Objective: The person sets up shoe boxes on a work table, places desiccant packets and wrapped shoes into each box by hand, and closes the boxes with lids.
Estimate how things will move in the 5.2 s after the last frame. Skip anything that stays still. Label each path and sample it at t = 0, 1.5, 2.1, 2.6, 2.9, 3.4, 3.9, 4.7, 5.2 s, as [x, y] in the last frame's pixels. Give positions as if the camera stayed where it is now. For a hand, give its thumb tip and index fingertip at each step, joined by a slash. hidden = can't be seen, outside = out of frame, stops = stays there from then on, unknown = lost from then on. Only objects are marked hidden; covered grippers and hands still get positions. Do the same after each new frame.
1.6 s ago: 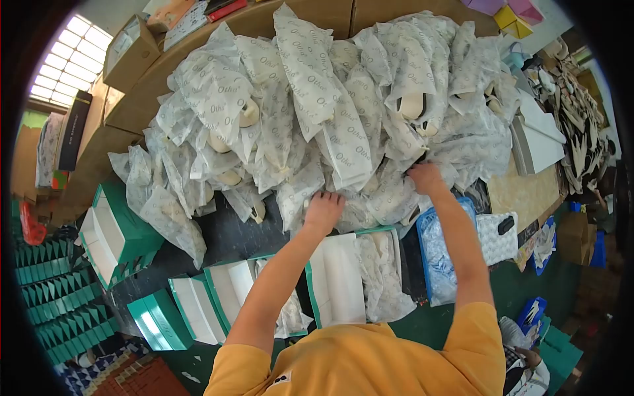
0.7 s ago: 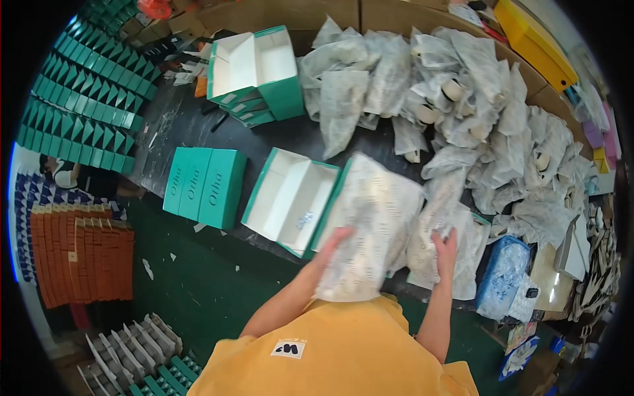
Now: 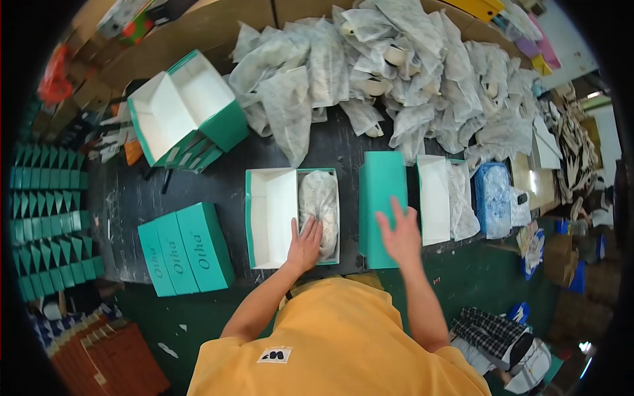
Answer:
teal shoe box: [292, 218] [347, 211] [136, 275] [136, 256] stops
teal shoe box: [383, 208] [378, 212] [165, 266] [155, 257] stops
teal shoe box: [446, 200] [416, 210] [192, 259] [187, 257] stops
teal shoe box: hidden hidden hidden hidden hidden [212, 229] [275, 239] [290, 213] [290, 218]
teal shoe box: hidden hidden hidden hidden hidden hidden [345, 215] [369, 210] [369, 210]
teal shoe box: [181, 104] [181, 104] [181, 104] [181, 104] [182, 103] [245, 184] [407, 229] [438, 203] [438, 203]
left hand: [320, 252]/[319, 224] [349, 214]/[334, 209] [133, 276]/[141, 278] [128, 260]/[123, 256] [168, 281]/[158, 272] [191, 236]/[205, 216] [251, 258]/[222, 246] [346, 225]/[330, 216] [425, 215]/[417, 195]
right hand: [376, 219]/[391, 202] [430, 208]/[426, 206] [202, 263]/[206, 245] [184, 236]/[193, 215] [216, 98]/[224, 87] [303, 170]/[299, 157] [430, 250]/[431, 239] [498, 208]/[504, 202] [504, 207]/[507, 205]

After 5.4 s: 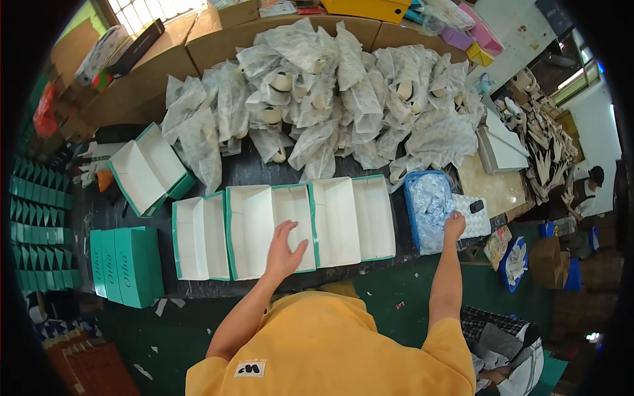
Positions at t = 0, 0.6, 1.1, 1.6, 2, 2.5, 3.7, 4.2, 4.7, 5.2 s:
wrapped shoe: hidden hidden hidden hidden [271, 145] [271, 145] [277, 216] [308, 214] stops
wrapped shoe: hidden hidden hidden hidden hidden [312, 147] [312, 147] [312, 147] [335, 164] [379, 197]
wrapped shoe: hidden hidden hidden hidden hidden hidden [405, 76] [414, 69] [434, 144] [387, 204]
handful of desiccant packets: [455, 215] [292, 224] [283, 244] [277, 240] [234, 236] hidden hidden hidden hidden hidden
desiccant packet: hidden [377, 217] [364, 214] [364, 214] [364, 214] [364, 214] [364, 214] [364, 214] [364, 214] hidden
desiccant packet: hidden hidden hidden [306, 224] [294, 237] [294, 237] hidden hidden hidden hidden
left hand: [304, 241]/[294, 223] [290, 223]/[293, 215] [285, 236]/[285, 243] [274, 238]/[279, 234] [229, 236]/[234, 227] [241, 155]/[234, 152] [283, 235]/[277, 231] [315, 172]/[302, 153] [338, 164]/[338, 166] [380, 233]/[383, 210]
right hand: [450, 213]/[453, 211] [375, 209]/[374, 206] [353, 219]/[351, 215] [290, 227]/[288, 221] [332, 216]/[329, 211] [435, 161]/[442, 153] [311, 222]/[312, 205] [411, 91]/[428, 87] [437, 177]/[424, 168] [391, 203]/[393, 189]

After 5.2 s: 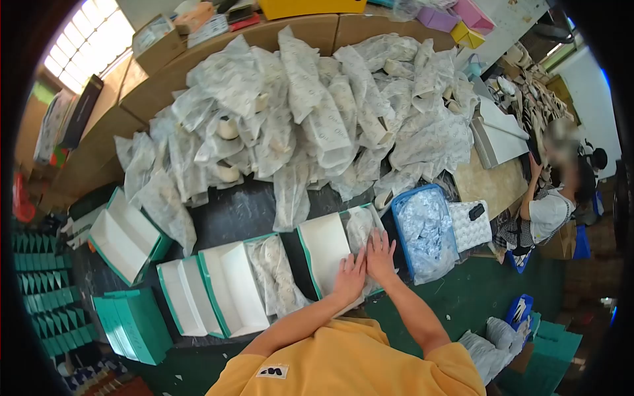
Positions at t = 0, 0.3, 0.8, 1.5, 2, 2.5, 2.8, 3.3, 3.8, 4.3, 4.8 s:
teal shoe box: [188, 297] [188, 297] [188, 297] [188, 297] [188, 297] [195, 292] [215, 282] [222, 285] [216, 306] [98, 337] [99, 337]
teal shoe box: [250, 285] [250, 285] [250, 285] [250, 285] [240, 291] [269, 282] [269, 282] [269, 282] [244, 303] [107, 340] [109, 339]
teal shoe box: [342, 252] [342, 252] [342, 252] [342, 252] [342, 252] [342, 252] [348, 256] [333, 263] [286, 285] [124, 339] [122, 340]
wrapped shoe: [291, 193] [291, 193] [267, 206] [177, 325] [206, 286] [201, 290] hidden hidden hidden hidden hidden
wrapped shoe: [367, 99] [367, 99] [409, 177] [203, 299] hidden hidden hidden hidden hidden hidden hidden
left hand: [364, 280]/[365, 256] [298, 198]/[278, 186] [271, 227]/[251, 212] [165, 327]/[173, 317] [216, 317]/[209, 300] [165, 300]/[164, 293] [229, 287]/[197, 280] [238, 288]/[209, 283] [200, 325]/[194, 314] [91, 341]/[99, 341] [88, 343]/[84, 342]
right hand: [374, 245]/[375, 229] [378, 115]/[392, 110] [394, 224]/[391, 203] [193, 282]/[193, 275] [208, 314]/[218, 294] [276, 286]/[281, 271] [330, 278]/[342, 259] [338, 267]/[341, 263] [288, 289]/[288, 283] [128, 361]/[125, 343] [131, 296]/[120, 282]

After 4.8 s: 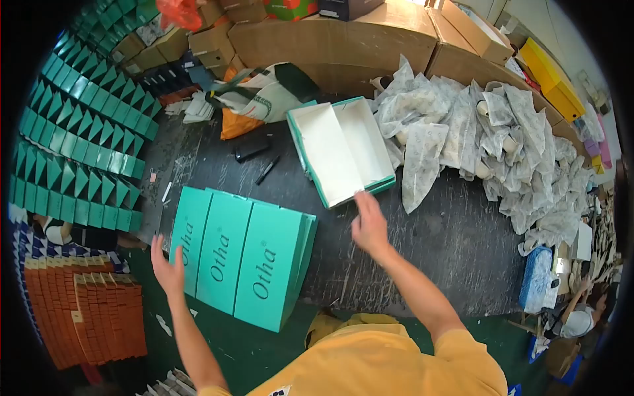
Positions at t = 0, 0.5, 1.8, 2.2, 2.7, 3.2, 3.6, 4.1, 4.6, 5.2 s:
teal shoe box: [342, 150] [372, 263] [508, 284] hidden hidden hidden hidden hidden hidden hidden
teal shoe box: hidden [332, 283] [459, 282] hidden hidden hidden hidden hidden hidden hidden
tall stack of nested teal boxes: hidden hidden hidden hidden hidden [67, 170] [67, 170] [75, 170] [62, 178] [66, 291]
left hand: [180, 248]/[167, 240] [338, 291]/[349, 288] [505, 314]/[499, 294] unknown
right hand: [355, 221]/[356, 197] [419, 295]/[424, 277] [531, 291]/[536, 286] [424, 333]/[417, 327] [318, 354]/[318, 350] [176, 310]/[179, 304] [113, 275]/[115, 270] [121, 239]/[125, 238] [123, 248]/[124, 246] [158, 331]/[156, 321]

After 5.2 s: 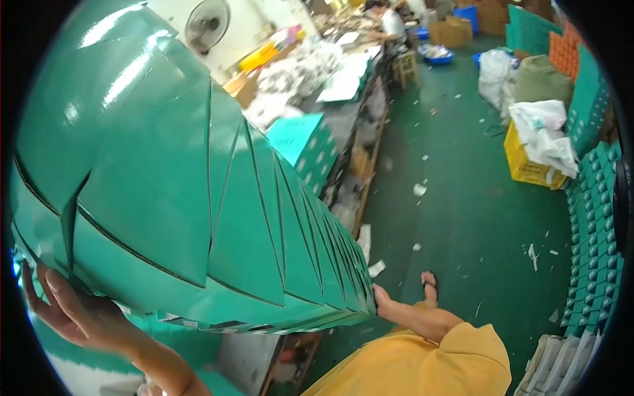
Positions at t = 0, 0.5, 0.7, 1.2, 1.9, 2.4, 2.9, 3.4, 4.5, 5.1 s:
teal shoe box: hidden hidden hidden hidden hidden hidden hidden hidden [227, 74] [241, 79]
tall stack of nested teal boxes: [208, 208] [324, 39] [318, 35] [245, 75] [201, 129] [215, 79] [228, 91] [233, 102] stops
short stack of nested teal boxes: hidden hidden hidden hidden hidden [197, 44] [201, 52] [250, 44] [245, 97] [261, 104]
left hand: [48, 274]/[37, 256] outside outside [242, 8]/[231, 10] [236, 57]/[228, 55] [238, 54]/[230, 49] [237, 57]/[233, 55] [255, 59]/[252, 53] [280, 104]/[273, 102] [273, 97]/[265, 103]
right hand: [370, 283]/[357, 287] [417, 107]/[408, 114] [382, 78]/[377, 84] [292, 84]/[288, 91] [259, 121]/[262, 129] [231, 40]/[235, 28] [229, 43]/[235, 31] [269, 25]/[266, 22] [267, 86]/[267, 76] [249, 68]/[245, 68]

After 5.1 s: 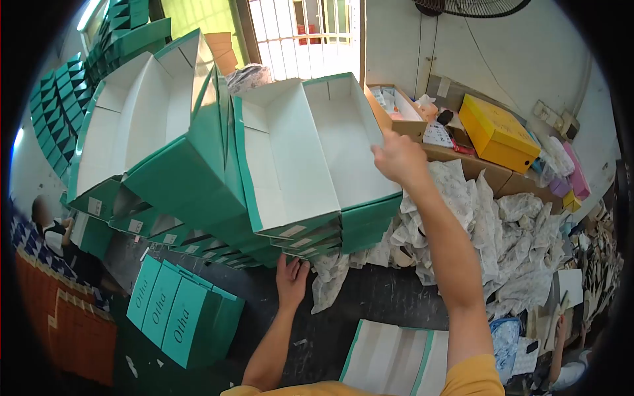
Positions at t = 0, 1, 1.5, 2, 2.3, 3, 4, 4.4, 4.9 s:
teal shoe box: [317, 153] [341, 338] [307, 348] [318, 345] stops
short stack of nested teal boxes: [322, 223] [330, 199] stops
handful of desiccant packets: hidden hidden hidden hidden [501, 364] [468, 376] [499, 362] hidden hidden
left hand: [308, 266]/[290, 249] outside [343, 368]/[323, 350] [358, 369]/[343, 363] [359, 367]/[350, 363] [456, 370]/[451, 356] [368, 365]/[366, 358] [406, 327]/[403, 319] [489, 249]/[485, 251]
right hand: [374, 152]/[384, 134] [343, 360]/[350, 352] [345, 379]/[353, 367] [502, 356]/[505, 352] [497, 363]/[503, 359] [480, 366]/[477, 363] [504, 359]/[503, 354] [520, 312]/[522, 310] [517, 289]/[516, 293]

